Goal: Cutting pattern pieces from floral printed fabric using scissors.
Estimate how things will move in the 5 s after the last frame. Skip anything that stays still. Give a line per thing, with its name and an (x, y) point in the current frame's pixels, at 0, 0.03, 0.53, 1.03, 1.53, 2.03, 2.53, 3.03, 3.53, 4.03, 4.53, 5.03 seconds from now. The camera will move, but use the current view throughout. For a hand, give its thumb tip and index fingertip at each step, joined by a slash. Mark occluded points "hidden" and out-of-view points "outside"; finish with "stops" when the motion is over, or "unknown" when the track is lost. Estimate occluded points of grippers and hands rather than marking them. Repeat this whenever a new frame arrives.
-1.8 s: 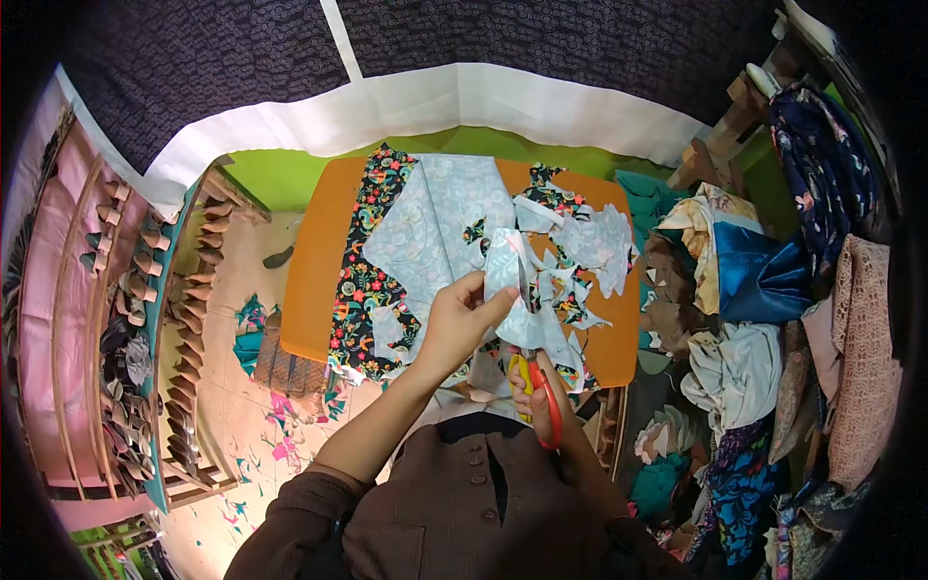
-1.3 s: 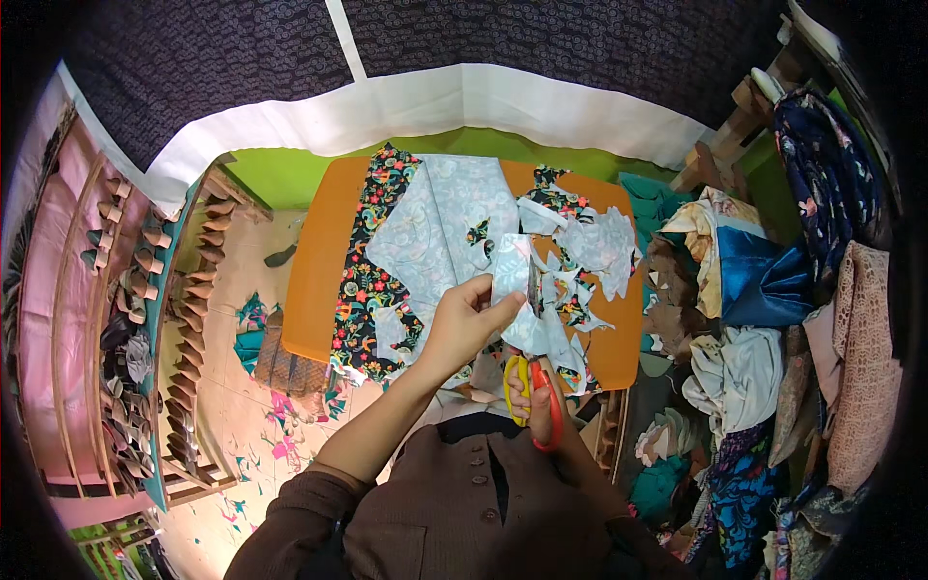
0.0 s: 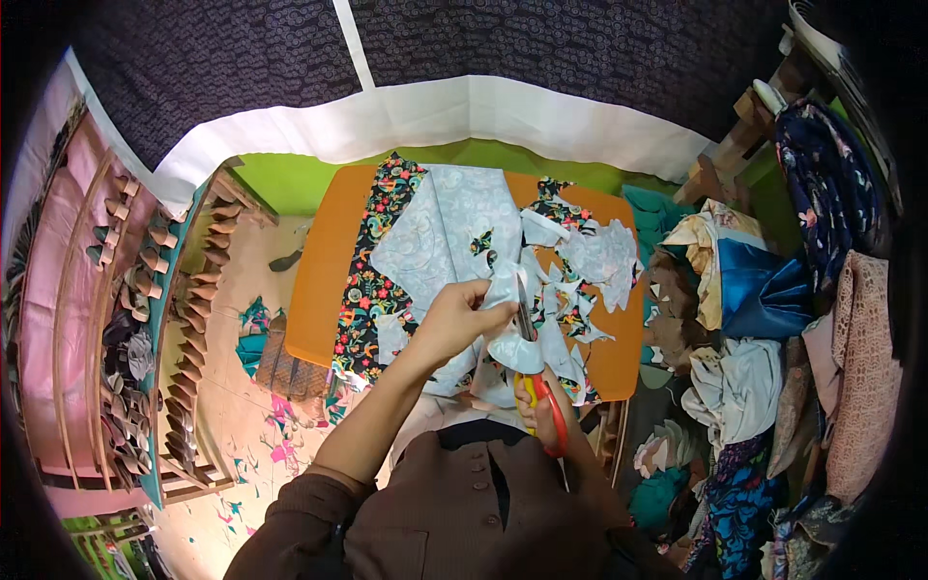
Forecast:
red and yellow handled scissors: (535, 377) (536, 376) (544, 373) (546, 372) (544, 374) (549, 376) (552, 380) (556, 351) (537, 336) (543, 341) stops
curved pale fabric cutout: (505, 297) (506, 299) (510, 298) (511, 307) (507, 320) (513, 325) (507, 327) (484, 320) (465, 310) (516, 319) (556, 294) (589, 254)
left hand: (513, 308)/(508, 314) (513, 310)/(507, 317) (516, 314)/(509, 318) (520, 300)/(513, 303) (520, 316)/(511, 317) (525, 327)/(514, 331) (518, 311)/(516, 318) (491, 298)/(491, 307) (452, 282)/(472, 285) (503, 300)/(525, 297) (539, 266)/(559, 273) (492, 251)/(494, 251)
right hand: (540, 385)/(516, 369) (539, 380)/(514, 371) (553, 389)/(528, 378) (552, 390)/(530, 375) (550, 381)/(521, 372) (560, 399)/(530, 374) (562, 402)/(538, 376) (541, 368)/(547, 349) (529, 352)/(545, 326) (533, 337)/(505, 335) (587, 290)/(580, 281) (595, 305)/(600, 297)

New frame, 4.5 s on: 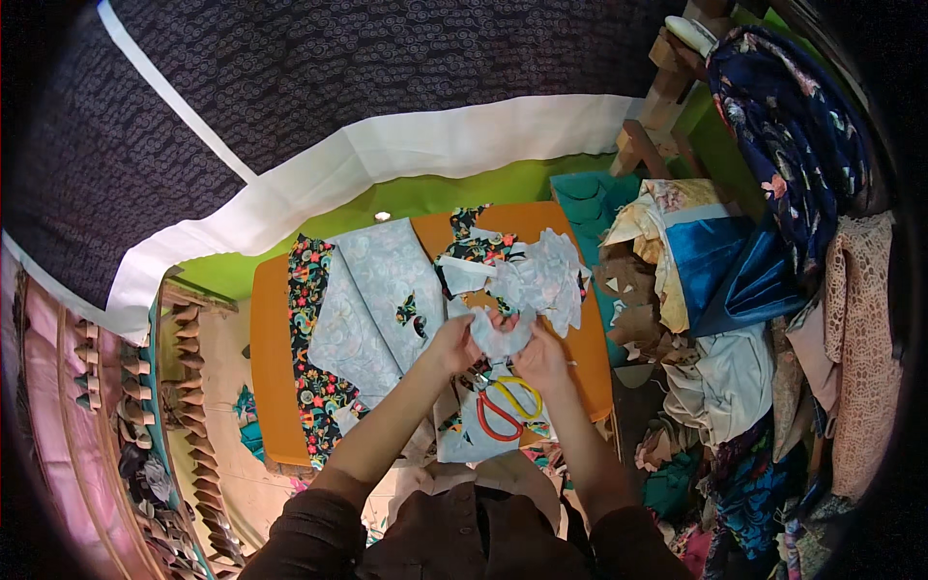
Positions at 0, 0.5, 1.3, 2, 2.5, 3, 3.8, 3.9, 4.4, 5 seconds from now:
curved pale fabric cutout: (499, 338) (526, 280) (526, 280) (526, 280) (526, 280) (526, 280) (526, 280) (526, 280) hidden hidden
floral fabric cutout: hidden (407, 429) (382, 427) (376, 419) (423, 376) (459, 337) (483, 327) (498, 318) (484, 283) (484, 283)
left hand: (474, 313)/(497, 314) (418, 318)/(422, 312) (361, 425)/(355, 404) (323, 390)/(333, 392) (358, 390)/(364, 383) (441, 350)/(448, 339) (459, 317)/(452, 312) (443, 315)/(438, 313) (381, 366)/(377, 358) (384, 425)/(374, 412)
right hand: (531, 323)/(522, 314) (547, 330)/(551, 318) (405, 426)/(407, 400) (407, 399)/(410, 392) (443, 384)/(443, 355) (483, 370)/(469, 325) (491, 330)/(492, 322) (496, 302)/(497, 295) (489, 318)/(482, 301) (402, 411)/(395, 390)

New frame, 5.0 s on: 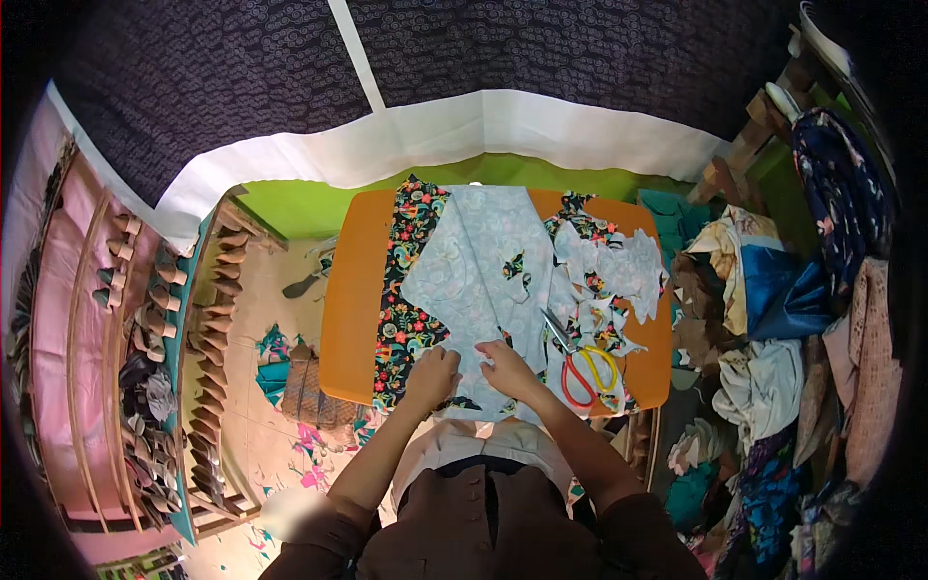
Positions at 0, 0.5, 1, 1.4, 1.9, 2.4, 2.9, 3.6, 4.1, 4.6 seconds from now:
red and yellow handled scissors: (579, 362) (579, 362) (580, 356) (578, 353) (577, 350) (577, 353) (581, 362) (592, 385) (573, 352) (558, 297)
large floral fabric sheet: (478, 283) (480, 289) (473, 298) (473, 298) (470, 296) (469, 296) (471, 298) (471, 300) (487, 288) (490, 279)
left hand: (457, 377)/(452, 361) (438, 375)/(429, 345) (417, 354)/(412, 345) (401, 352)/(389, 334) (381, 354)/(382, 349) (407, 371)/(398, 367) (422, 384)/(401, 374) (393, 364)/(376, 335) (483, 325)/(482, 297) (519, 286)/(513, 254)
right hand: (481, 366)/(478, 343) (482, 359)/(489, 350) (572, 357)/(586, 337) (582, 372)/(595, 350) (583, 372)/(594, 355) (588, 379)/(597, 355) (586, 387)/(601, 368) (584, 395)/(619, 384) (563, 356)/(559, 366) (543, 301)/(522, 295)

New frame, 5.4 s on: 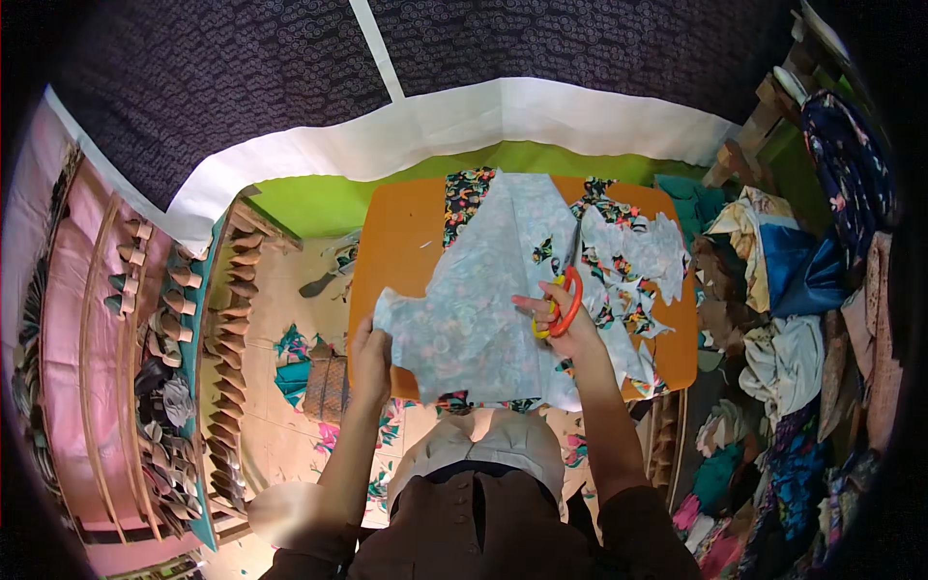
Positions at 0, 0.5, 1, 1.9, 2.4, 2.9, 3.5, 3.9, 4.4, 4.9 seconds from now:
red and yellow handled scissors: (564, 284) (539, 351) (481, 398) (498, 419) (505, 422) (535, 430) (557, 428) (564, 433) (558, 441) (544, 429)
left hand: (387, 334)/(392, 311) (365, 364)/(368, 358) (378, 361)/(390, 354) (437, 398)/(445, 394) (444, 400)/(458, 401) (452, 407)/(458, 409) (501, 407)/(508, 407) (502, 398)/(507, 400) (498, 404)/(503, 408) unknown
right hand: (547, 283)/(550, 294) (530, 351)/(519, 357) (465, 404)/(475, 415) (483, 442)/(497, 415) (502, 440)/(500, 426) (538, 440)/(524, 431) (573, 433)/(552, 440) (567, 442)/(554, 440) (562, 447)/(561, 457) (546, 433)/(548, 451)

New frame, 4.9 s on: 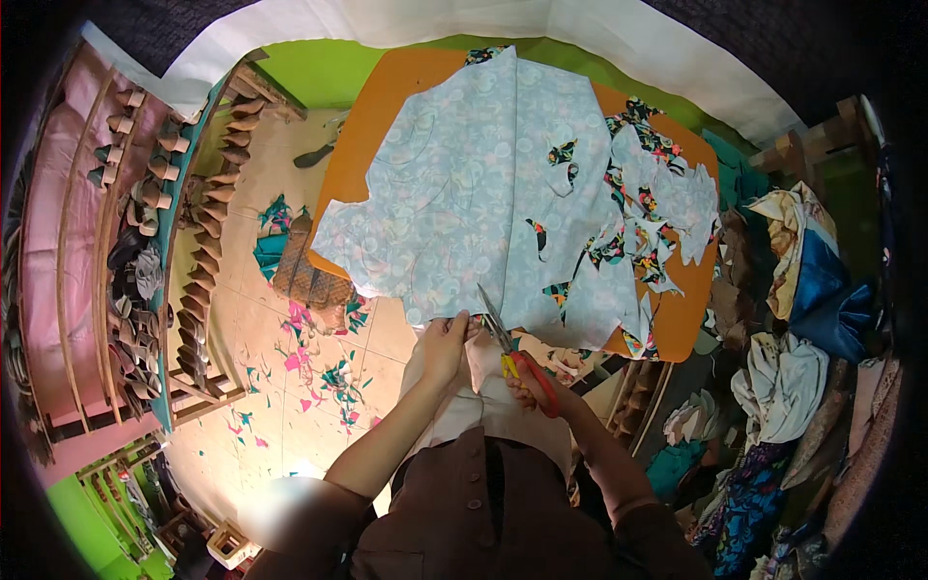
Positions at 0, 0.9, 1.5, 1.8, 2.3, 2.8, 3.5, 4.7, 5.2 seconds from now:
red and yellow handled scissors: (513, 357) (515, 362) (515, 354) (515, 348) (511, 343) (508, 340) (481, 330) (475, 309) (490, 313)
right hand: (514, 362)/(512, 383) (518, 364)/(517, 377) (518, 352)/(518, 371) (523, 342)/(517, 370) (519, 339)/(511, 370) (520, 334)/(510, 367) (497, 324)/(467, 348) (506, 304)/(464, 330) (505, 305)/(487, 341)

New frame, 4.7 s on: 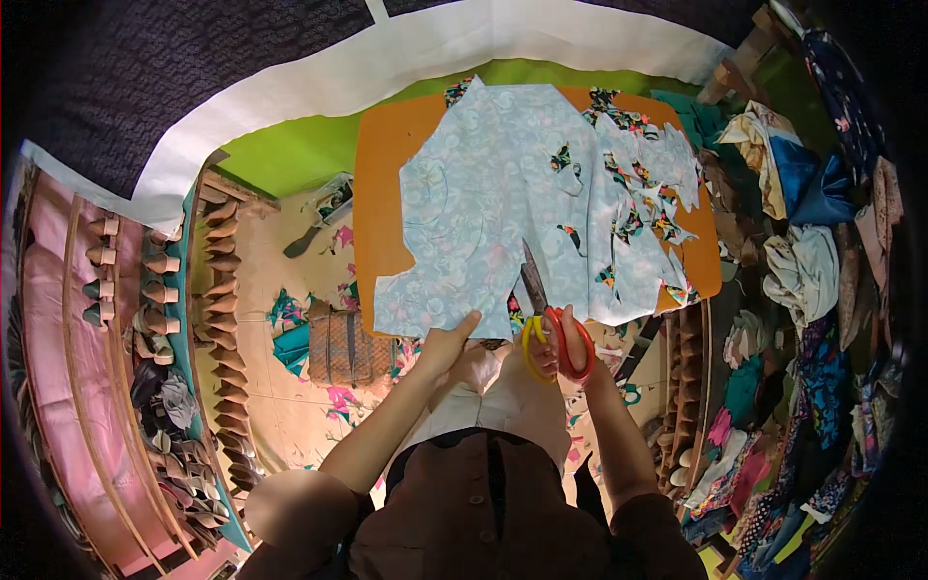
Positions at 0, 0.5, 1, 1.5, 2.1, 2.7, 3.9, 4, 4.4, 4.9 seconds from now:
red and yellow handled scissors: (545, 319) (557, 317) (581, 302) (588, 289) (580, 291) (576, 288) (564, 280) (567, 280) (562, 269) (567, 259)
left hand: (473, 308)/(474, 312) (463, 315)/(446, 346) (471, 320)/(469, 324) (532, 278)/(523, 276) (532, 280)/(527, 276) (535, 291)/(529, 282) (534, 302)/(528, 294) (533, 304)/(528, 296) (542, 306)/(536, 300) (536, 294)/(493, 275)
right hand: (570, 303)/(542, 341) (569, 305)/(562, 343) (584, 291)/(585, 321) (588, 273)/(603, 307) (581, 280)/(594, 310) (579, 272)/(598, 303) (561, 265)/(579, 295) (563, 264)/(581, 295) (556, 252)/(583, 276) (568, 254)/(593, 271)

